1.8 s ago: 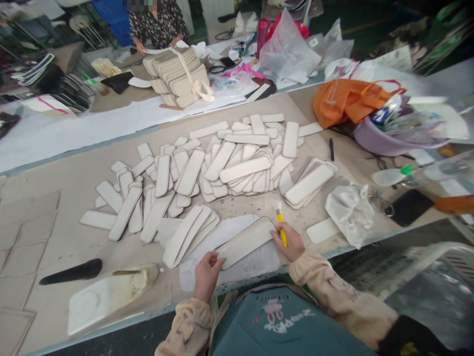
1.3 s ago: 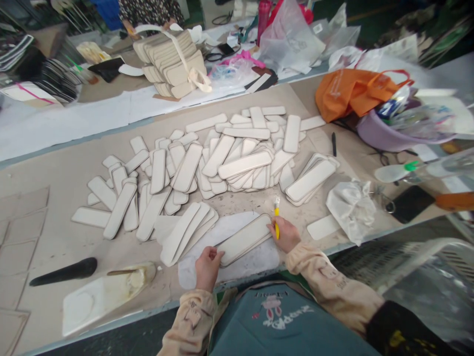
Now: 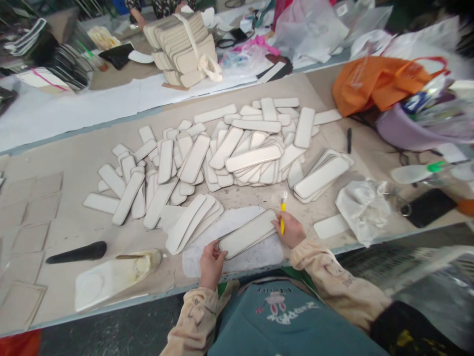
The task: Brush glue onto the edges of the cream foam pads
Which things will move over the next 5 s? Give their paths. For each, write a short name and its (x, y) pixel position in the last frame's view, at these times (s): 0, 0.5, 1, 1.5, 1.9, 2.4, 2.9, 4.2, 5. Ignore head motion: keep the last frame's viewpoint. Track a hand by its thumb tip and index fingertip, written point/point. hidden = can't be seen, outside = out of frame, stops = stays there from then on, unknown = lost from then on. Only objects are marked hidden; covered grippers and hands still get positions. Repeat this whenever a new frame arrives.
yellow-handled glue brush: (283, 215) (286, 214) (282, 212) (282, 212) (241, 243) (285, 216) (286, 211) outside (340, 234)
cream foam pad: (247, 233) (248, 232) (248, 232) (248, 233) (251, 233) (249, 233) (250, 234) (306, 260) (245, 240)
left hand: (225, 251)/(219, 242) (225, 250)/(221, 241) (225, 250)/(222, 241) (225, 250)/(221, 241) (226, 249)/(220, 241) (225, 250)/(220, 239) (227, 256)/(222, 250) (225, 300)/(227, 270) (176, 237)/(180, 231)
right hand: (276, 221)/(278, 219) (278, 218)/(280, 218) (276, 218)/(277, 217) (277, 218)/(277, 217) (243, 259)/(242, 251) (277, 227)/(278, 222) (278, 219)/(280, 216) outside (315, 260)/(333, 231)

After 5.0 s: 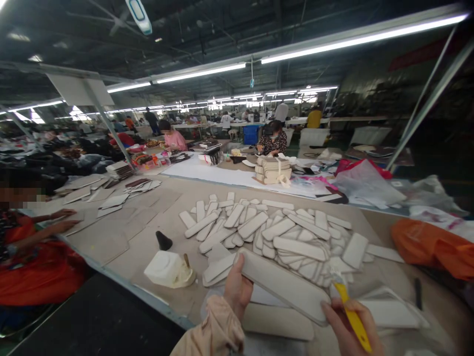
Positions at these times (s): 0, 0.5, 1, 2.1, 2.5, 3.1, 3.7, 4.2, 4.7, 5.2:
yellow-handled glue brush: (350, 309) (329, 299) (315, 292) (284, 321) (297, 335) (291, 327) (294, 329) (273, 335) (320, 329) (284, 335)
cream foam pad: (283, 285) (268, 268) (253, 224) (256, 227) stops
left hand: (244, 256)/(246, 254) (254, 248)/(255, 248) (261, 215)/(257, 212) (238, 325)/(247, 324) stops

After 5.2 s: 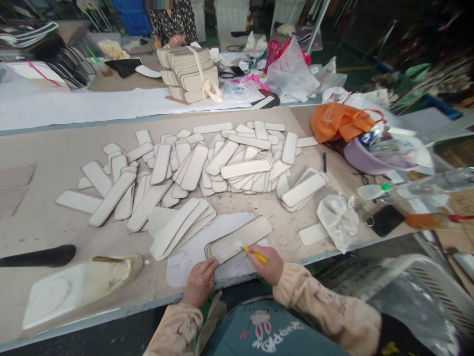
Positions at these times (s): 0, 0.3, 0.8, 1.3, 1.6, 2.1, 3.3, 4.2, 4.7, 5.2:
yellow-handled glue brush: (252, 253) (267, 243) (235, 256) (248, 245) (243, 253) (250, 250) (276, 233) (290, 234) (276, 223) (272, 220)
cream foam pad: (174, 227) (174, 227) (174, 227) (174, 227) (174, 227) (174, 227) (174, 224) (256, 264) (241, 238) (241, 238)
left hand: (212, 269)/(219, 262) (212, 269)/(219, 262) (212, 269)/(219, 263) (212, 268)/(219, 262) (213, 269)/(220, 262) (213, 268)/(220, 262) (174, 231)/(175, 231) (241, 270)/(243, 273) (221, 250)/(216, 251) (219, 246)/(216, 248)
right hand: (251, 254)/(248, 257) (266, 245)/(264, 246) (234, 256)/(232, 259) (244, 246)/(242, 249) (242, 256)/(238, 258) (249, 255)/(249, 256) (274, 239)/(270, 234) (281, 243)/(289, 241) (269, 228)/(271, 227) (266, 225)/(267, 224)

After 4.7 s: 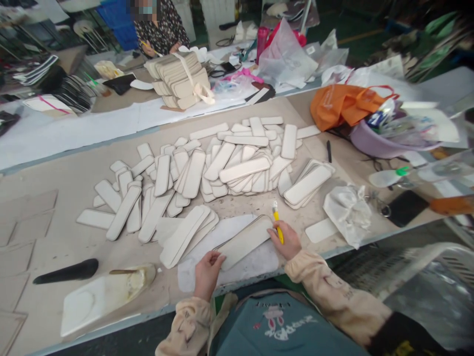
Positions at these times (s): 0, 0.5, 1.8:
left hand: (224, 256)/(221, 256) (223, 251)/(221, 253) (227, 266)/(229, 261)

